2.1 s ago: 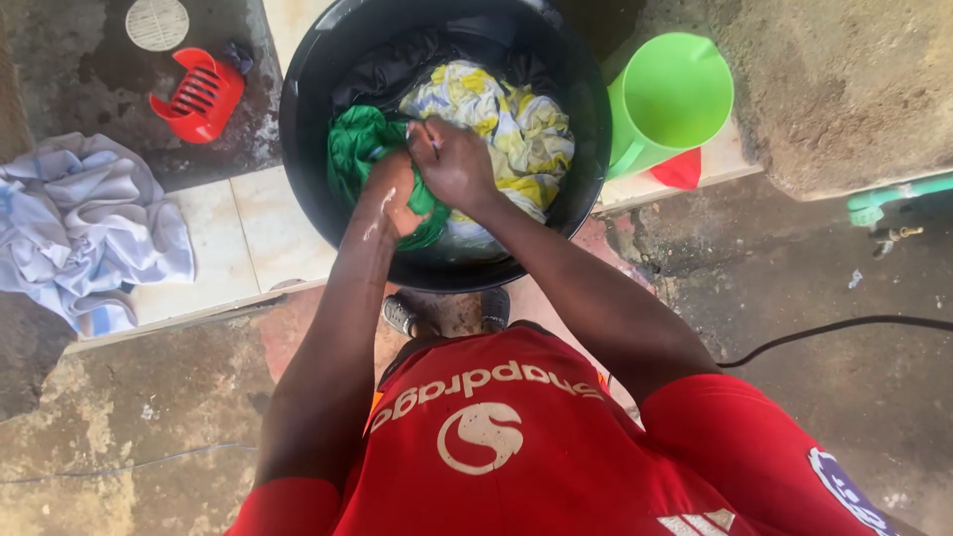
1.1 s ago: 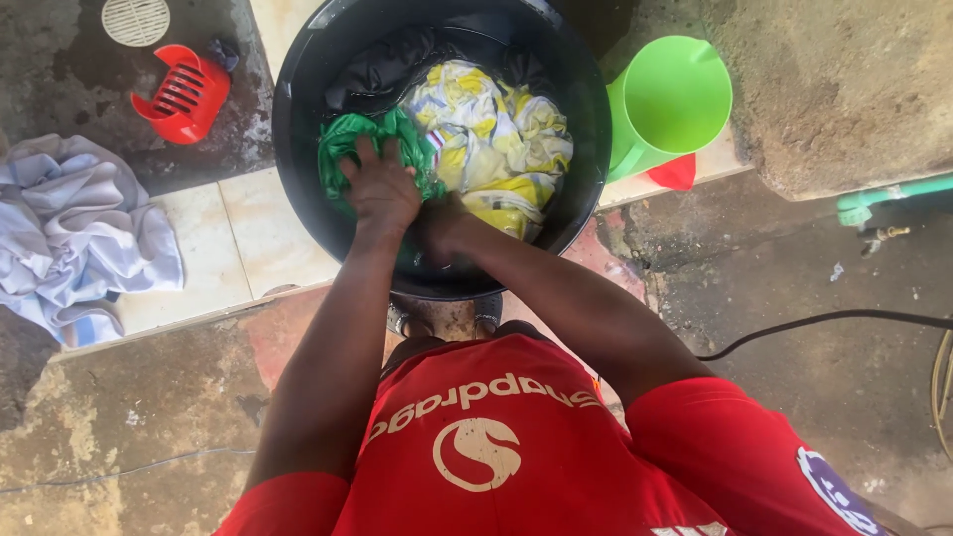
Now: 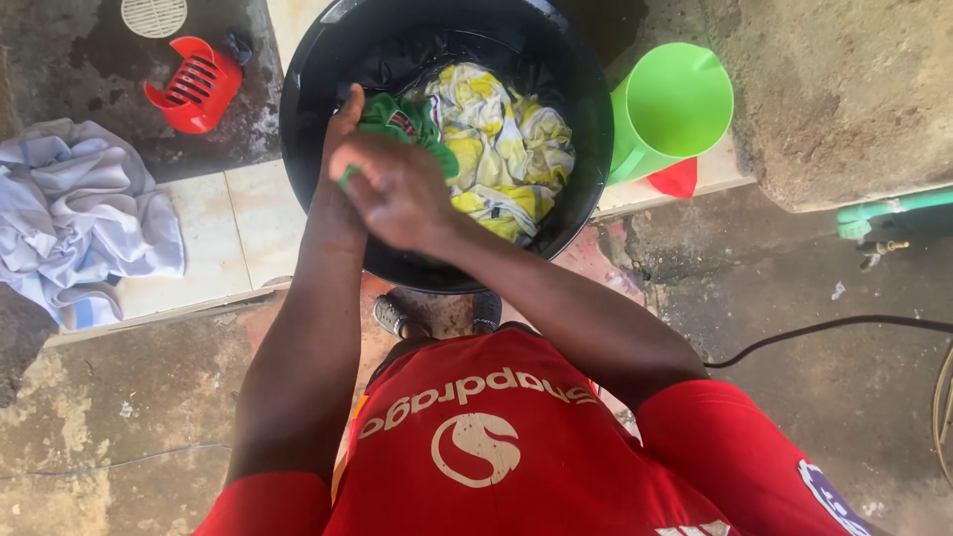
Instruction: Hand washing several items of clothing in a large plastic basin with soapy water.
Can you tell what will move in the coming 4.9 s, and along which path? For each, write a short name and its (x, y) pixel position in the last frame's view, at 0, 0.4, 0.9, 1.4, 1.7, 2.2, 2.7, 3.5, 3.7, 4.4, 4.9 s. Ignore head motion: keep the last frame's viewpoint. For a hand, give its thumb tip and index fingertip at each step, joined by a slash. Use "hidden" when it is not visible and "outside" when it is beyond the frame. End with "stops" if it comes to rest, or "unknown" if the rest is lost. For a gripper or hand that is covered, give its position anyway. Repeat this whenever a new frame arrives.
green shirt with striped trim: (399, 131) (425, 128) (395, 136) (420, 151) (424, 162) (392, 158) (399, 137) (394, 203) (391, 184) (393, 147) (433, 139)
left hand: (350, 94)/(382, 109) (392, 86)/(422, 85) (360, 78)/(403, 108) (402, 120)/(420, 119) (387, 114)/(414, 112) (379, 86)/(412, 97) (360, 84)/(368, 89) (394, 174)/(342, 142) (402, 179)/(351, 172) (388, 120)/(401, 118) (420, 135)/(431, 116)
right hand: (351, 169)/(342, 171) (439, 75)/(445, 78) (375, 176)/(385, 134) (408, 99)/(437, 92) (412, 121)/(401, 86) (346, 205)/(353, 168) (423, 92)/(449, 67) (419, 220)/(401, 182) (411, 174)/(414, 144) (379, 117)/(401, 122) (412, 111)/(419, 92)

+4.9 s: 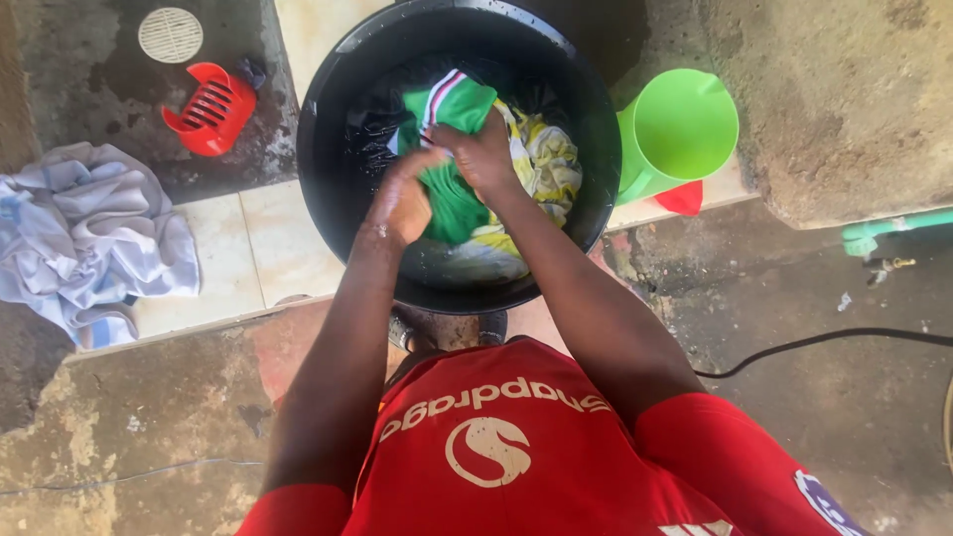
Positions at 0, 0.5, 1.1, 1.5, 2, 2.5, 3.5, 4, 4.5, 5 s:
green shirt with striped trim: (450, 156) (424, 183) (403, 210) (426, 230) (435, 203) (431, 200) (412, 158) (392, 167) (416, 181) (410, 160)
left hand: (438, 152)/(448, 134) (404, 121)/(424, 127) (410, 144)/(370, 130) (422, 164)/(370, 176) (411, 134)/(426, 137) (395, 120)/(429, 128) (400, 144)/(418, 135) (377, 152)/(409, 134) (388, 146)/(412, 135) (430, 153)/(405, 143)
right hand: (430, 129)/(436, 111) (390, 147)/(400, 127) (399, 259)/(398, 193) (424, 208)/(416, 191) (413, 124)/(437, 130) (406, 172)/(399, 119) (393, 160)/(418, 152) (368, 215)/(383, 123) (400, 144)/(409, 152) (448, 136)/(462, 140)

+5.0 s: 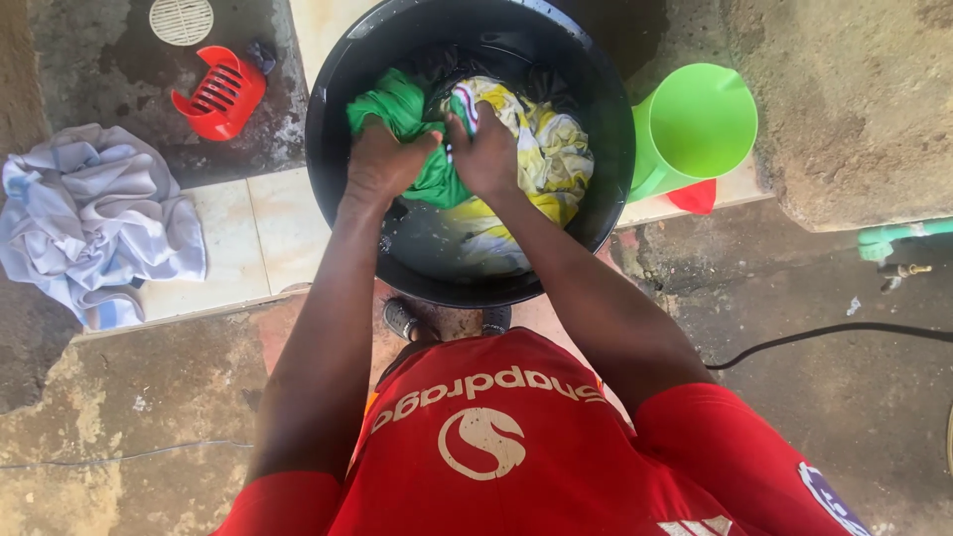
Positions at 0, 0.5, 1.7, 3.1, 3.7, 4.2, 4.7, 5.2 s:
green shirt with striped trim: (412, 141) (396, 171) (421, 148) (402, 141) (405, 172) (426, 144) (440, 71) (435, 102)
left hand: (432, 134)/(407, 124) (427, 164)/(406, 171) (444, 154)/(443, 129) (409, 108)/(417, 117) (431, 182)/(412, 192) (407, 140)/(409, 112) (451, 119)/(433, 97) (430, 97)/(407, 89)
right hand: (451, 118)/(465, 123) (424, 247)/(419, 191) (464, 134)/(480, 75) (445, 113)/(459, 119) (432, 215)/(432, 206) (445, 95)/(426, 111) (493, 3)/(454, 29) (454, 156)/(468, 48)

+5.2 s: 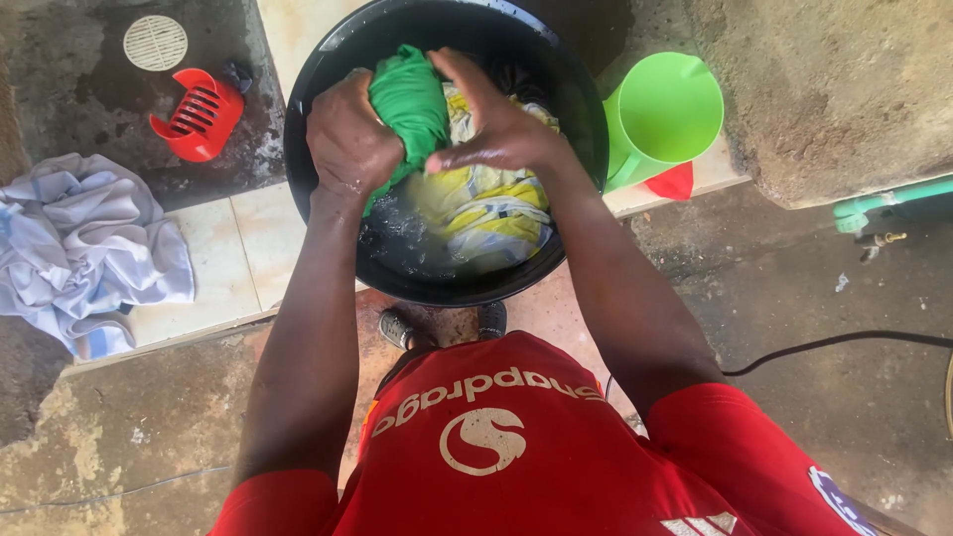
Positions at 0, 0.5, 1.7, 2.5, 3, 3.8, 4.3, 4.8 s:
green shirt with striped trim: (408, 112) (422, 125) (392, 156) (409, 199) (426, 159) (400, 123) (398, 121) (404, 99)
left hand: (402, 107)/(378, 101) (432, 153)/(401, 71) (384, 173)/(411, 150) (415, 229)/(411, 193) (438, 207)/(410, 121) (404, 154)/(329, 114) (366, 132)/(357, 111) (379, 115)/(370, 94)
right hand: (431, 163)/(437, 56) (426, 115)/(414, 69) (446, 158)/(418, 119) (437, 190)/(408, 144) (442, 177)/(447, 133) (419, 167)/(415, 133) (434, 96)/(441, 100) (439, 23)/(417, 5)

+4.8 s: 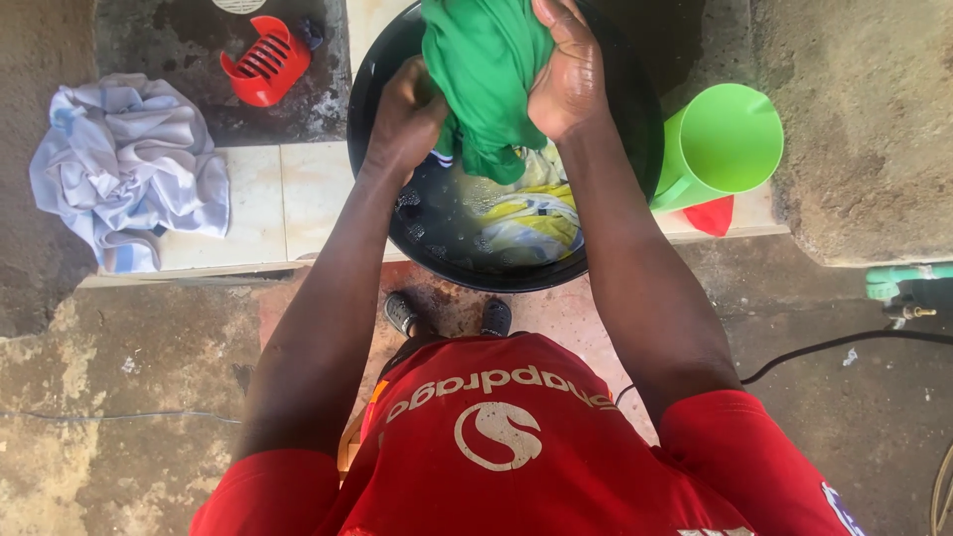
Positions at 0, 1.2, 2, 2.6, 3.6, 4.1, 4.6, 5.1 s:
green shirt with striped trim: (484, 74) (365, 100) (358, 197) (347, 179) stops
white cloth with pale blue stripes: (127, 167) (127, 167) (127, 167) (127, 167) (171, 162) (144, 143) outside outside
left hand: (454, 85)/(446, 63) outside (323, 141)/(297, 134) (264, 164)/(155, 158) (183, 130)/(170, 130) (183, 111)/(170, 103) (118, 191)/(81, 160) (50, 393)/outside
right hand: (543, 5)/outside (363, 55)/outside (335, 159)/(349, 163) (306, 198)/(325, 159) (319, 203)/(336, 169) (279, 140)/(287, 109) (196, 100)/(170, 147) (89, 322)/(80, 318)

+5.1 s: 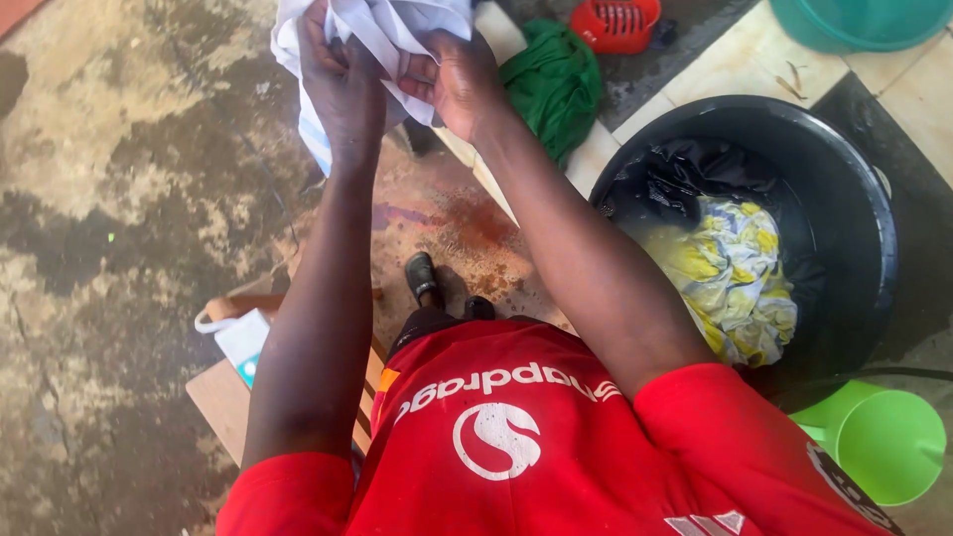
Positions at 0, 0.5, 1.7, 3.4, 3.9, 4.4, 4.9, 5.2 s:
green shirt with striped trim: (548, 89) (548, 89) (548, 89) (602, 86) (655, 6) (629, 46) outside outside
white cloth with pale blue stripes: (369, 45) (272, 194) (229, 312) hidden hidden hidden hidden hidden
left hand: (352, 43)/outside (304, 163)/(273, 122) outside (624, 16)/(625, 25) outside outside outside outside
right hand: (421, 30)/(410, 19) (288, 139)/(272, 114) (260, 206)/(270, 200) (616, 62)/(638, 77) (753, 19)/(755, 18) (808, 70)/(794, 60) (836, 111)/(840, 96) (694, 35)/(723, 43)

